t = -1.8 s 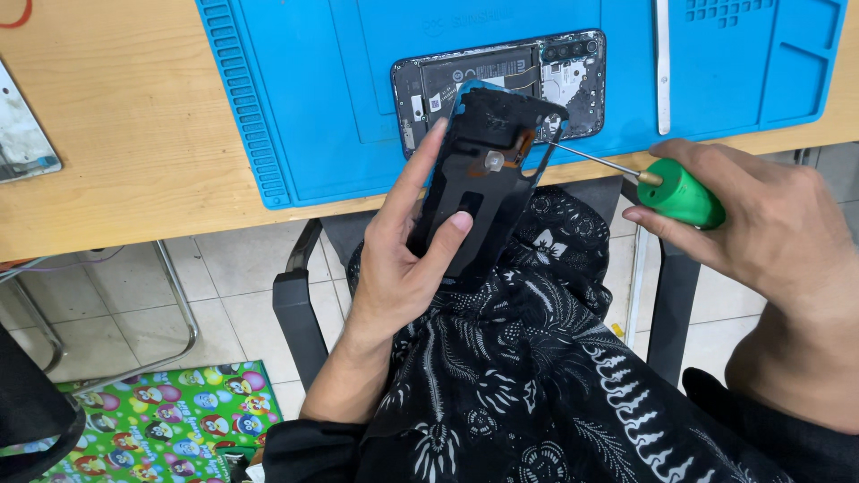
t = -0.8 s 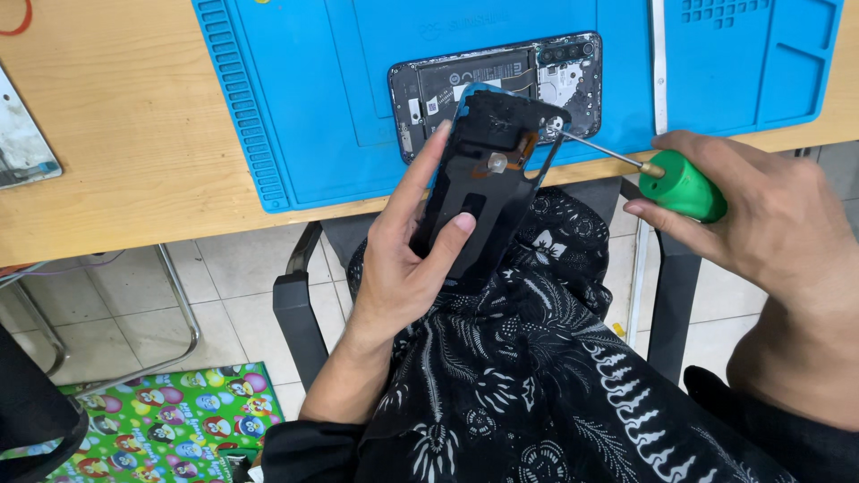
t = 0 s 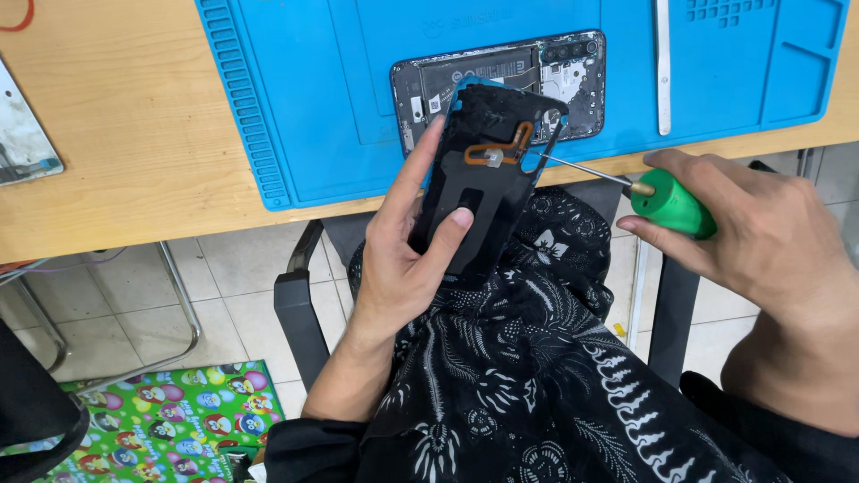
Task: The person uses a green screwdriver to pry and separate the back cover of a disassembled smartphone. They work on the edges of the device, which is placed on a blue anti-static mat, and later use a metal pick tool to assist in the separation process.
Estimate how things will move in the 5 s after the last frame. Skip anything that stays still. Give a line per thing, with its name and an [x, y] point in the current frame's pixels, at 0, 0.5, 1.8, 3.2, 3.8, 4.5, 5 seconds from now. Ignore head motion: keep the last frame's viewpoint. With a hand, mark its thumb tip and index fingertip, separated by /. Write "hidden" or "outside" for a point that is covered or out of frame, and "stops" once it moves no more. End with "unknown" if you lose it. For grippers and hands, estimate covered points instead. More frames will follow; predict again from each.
black phone back cover: [486, 181] [488, 181] [519, 195] [508, 202] [509, 203] [495, 212] [494, 229]
green-handled screwdriver tool: [667, 203] [666, 210] [630, 171] [711, 207] [704, 214] [733, 191] [726, 184]
left hand: [464, 217]/[436, 139] [467, 217]/[436, 137] [497, 235]/[468, 154] [484, 237]/[458, 157] [482, 239]/[460, 157] [479, 249]/[457, 163] [480, 258]/[487, 173]
right hand: [632, 237]/[662, 173] [628, 251]/[656, 188] [553, 201]/[609, 122] [670, 247]/[707, 167] [666, 248]/[697, 175] [681, 236]/[725, 154] [687, 244]/[686, 173]

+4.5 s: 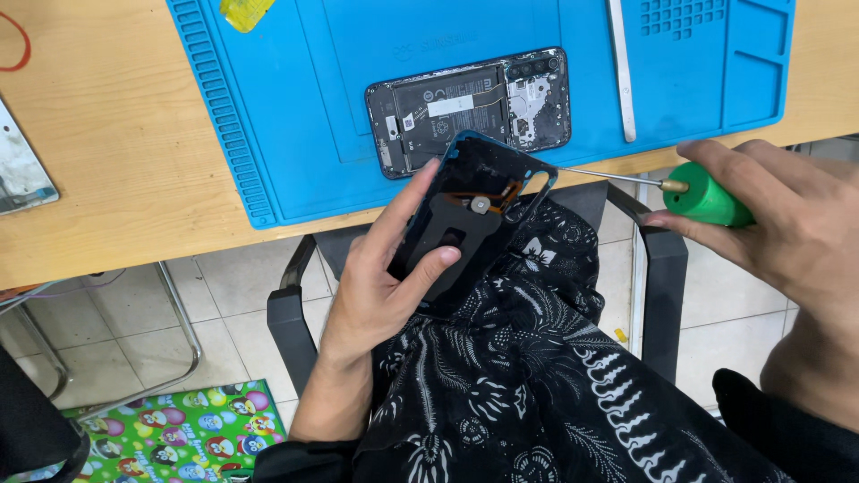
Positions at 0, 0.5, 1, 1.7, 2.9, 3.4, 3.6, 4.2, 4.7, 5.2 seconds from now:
black phone back cover: [468, 223] [468, 238] [465, 183] [217, 212] [225, 189] [231, 189] [226, 186] [235, 184] [280, 182] [318, 181]
green-handled screwdriver tool: [699, 193] [685, 188] [611, 187] [504, 267] [499, 270] [502, 265] [497, 273] [496, 274] [494, 259] [498, 259]
left hand: [455, 258]/[430, 177] [456, 267]/[458, 186] [312, 312]/[333, 134] [194, 292]/[271, 148] [210, 257]/[289, 119] [213, 250]/[285, 126] [210, 247]/[275, 128] [222, 247]/[272, 133] [228, 215]/[267, 114] [259, 195]/[295, 111]
right hand: [654, 238]/[689, 159] [653, 246]/[649, 178] [578, 183]/[611, 152] [491, 314]/[486, 244] [480, 306]/[481, 252] [483, 303]/[484, 247] [477, 312]/[478, 257] [477, 310]/[478, 258] [471, 299]/[479, 238] [472, 294]/[485, 237]

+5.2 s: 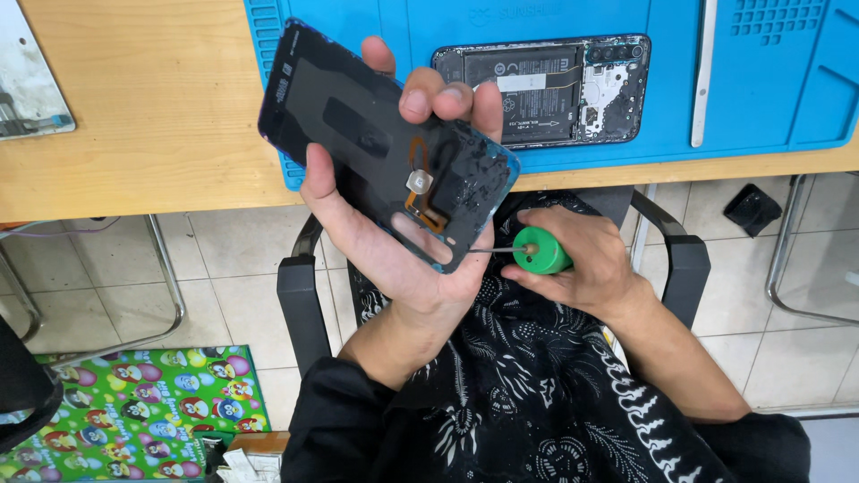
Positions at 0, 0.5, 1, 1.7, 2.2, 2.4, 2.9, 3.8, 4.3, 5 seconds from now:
black phone back cover: [387, 145] [298, 125] [300, 127] [294, 132] [287, 146] [277, 160] [258, 218] [255, 200] [250, 199] [239, 236]
green-handled screwdriver tool: [538, 251] [547, 255] [557, 253] [544, 263] [537, 266] [537, 268] [523, 279] [510, 280] [520, 279] [519, 280]
left hand: [323, 152]/[375, 63] [275, 178]/[329, 52] [292, 193]/[350, 59] [283, 200]/[327, 71] [279, 206]/[305, 85] [285, 226]/[311, 96] [293, 274]/[276, 143] [284, 263]/[269, 128] [278, 261]/[258, 128] [279, 308]/[231, 173]
right hand: [507, 284]/[528, 227] [516, 291]/[531, 232] [529, 292]/[544, 228] [518, 299]/[531, 239] [511, 301]/[524, 244] [512, 304]/[523, 246] [499, 317]/[505, 259] [486, 316]/[497, 255] [494, 312]/[507, 255] [493, 317]/[502, 258]

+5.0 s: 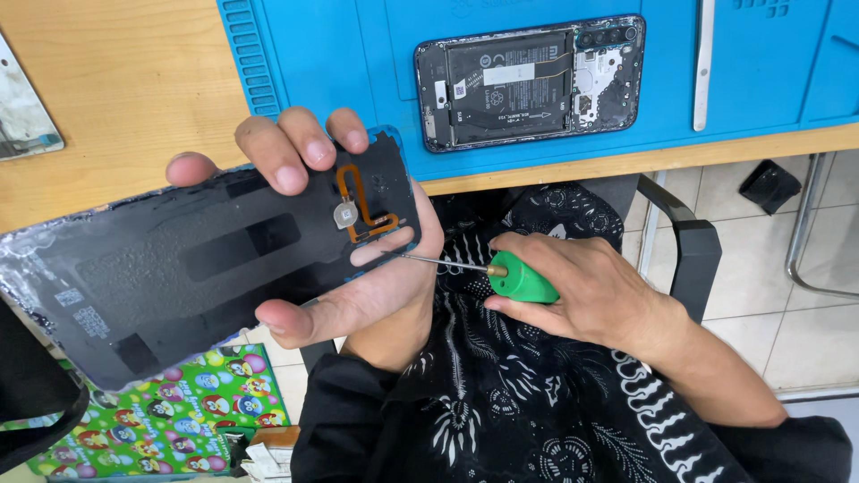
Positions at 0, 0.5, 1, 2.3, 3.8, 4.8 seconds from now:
black phone back cover: [215, 255] [229, 213] [255, 208] [282, 128] [299, 144] [312, 144]
green-handled screwdriver tool: [517, 278] [515, 275] [508, 270] [567, 252] [579, 238] [577, 237]
left hand: [261, 325]/[204, 190] [256, 279]/[232, 143] [277, 271]/[268, 137] [253, 173]/[309, 65] [283, 201]/[341, 88] [300, 202]/[358, 93]
right hand: [492, 316]/[498, 256] [487, 309]/[499, 252] [482, 304]/[497, 243] [542, 287]/[553, 223] [550, 275]/[567, 211] [545, 273]/[564, 210]

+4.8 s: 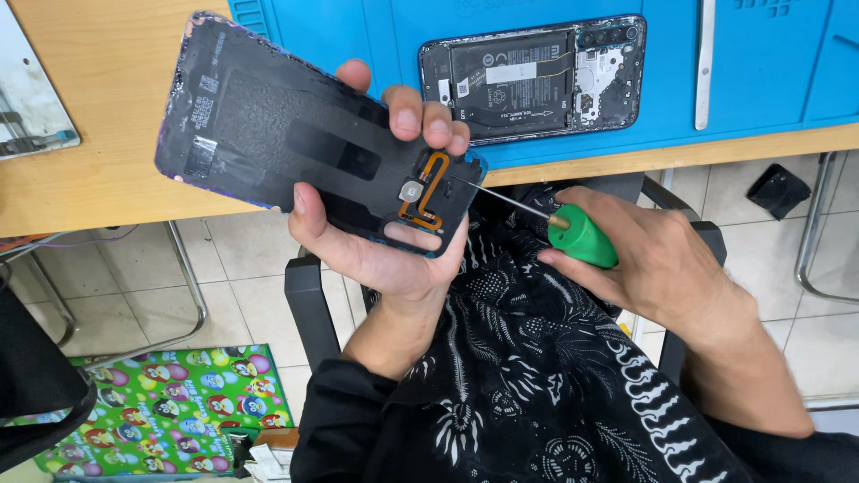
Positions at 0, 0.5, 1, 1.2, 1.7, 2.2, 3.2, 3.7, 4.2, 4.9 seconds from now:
black phone back cover: [317, 138] [297, 141] [357, 123] [358, 119] [357, 118] [353, 114] [356, 114] [361, 119] [359, 123] [353, 114]
green-handled screwdriver tool: [578, 235] [646, 199] [618, 225] [620, 227] [627, 231] [628, 231] [612, 239] [615, 231] [604, 238] [598, 242]
left hand: [305, 194]/[362, 89] [278, 190]/[337, 79] [312, 163]/[448, 74] [320, 160]/[446, 73] [323, 161]/[446, 69] [323, 161]/[442, 66] [324, 162]/[437, 67] [327, 164]/[440, 73] [323, 166]/[429, 70] [318, 156]/[418, 60]
right hand: [547, 271]/[566, 208] [609, 239]/[632, 173] [585, 259]/[613, 198] [590, 261]/[616, 202] [595, 262]/[618, 205] [595, 262]/[615, 205] [581, 270]/[601, 212] [582, 264]/[603, 205] [573, 269]/[593, 212] [569, 280]/[581, 214]

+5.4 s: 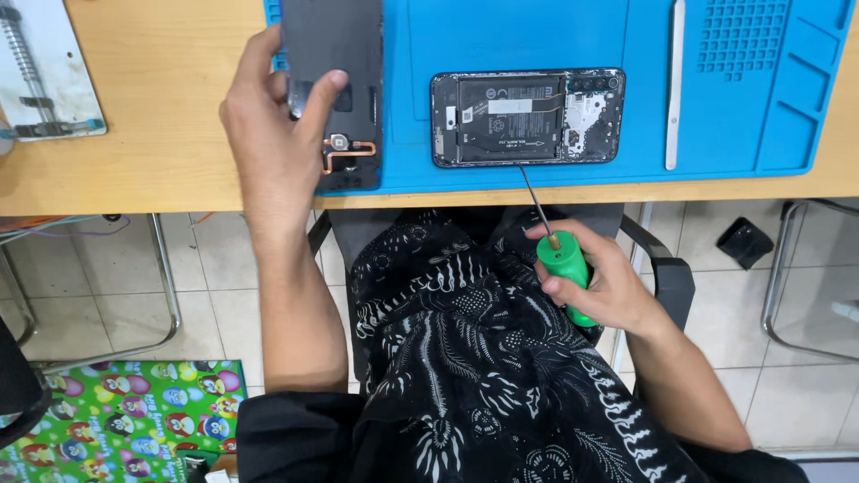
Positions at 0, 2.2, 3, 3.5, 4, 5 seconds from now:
black phone back cover: [333, 83] [358, 104] [358, 104] [374, 83] [361, 79] [432, 117]
green-handled screwdriver tool: [564, 266] [619, 273] outside outside outside outside
opened smartphone body: [528, 118] [528, 118] [528, 118] [528, 118] [518, 65] outside
flat metal pick tool: [675, 83] [675, 83] [675, 83] [675, 83] [688, 73] [705, 60]
left hand: [342, 74]/[303, 38] outside outside [413, 113]/[296, 11] [353, 81]/[326, 23] [411, 173]/[384, 125]
right hand: [545, 290]/[534, 247] [588, 302]/[593, 262] outside [632, 122]/[654, 37] [534, 133]/[555, 6] [729, 62]/[701, 45]

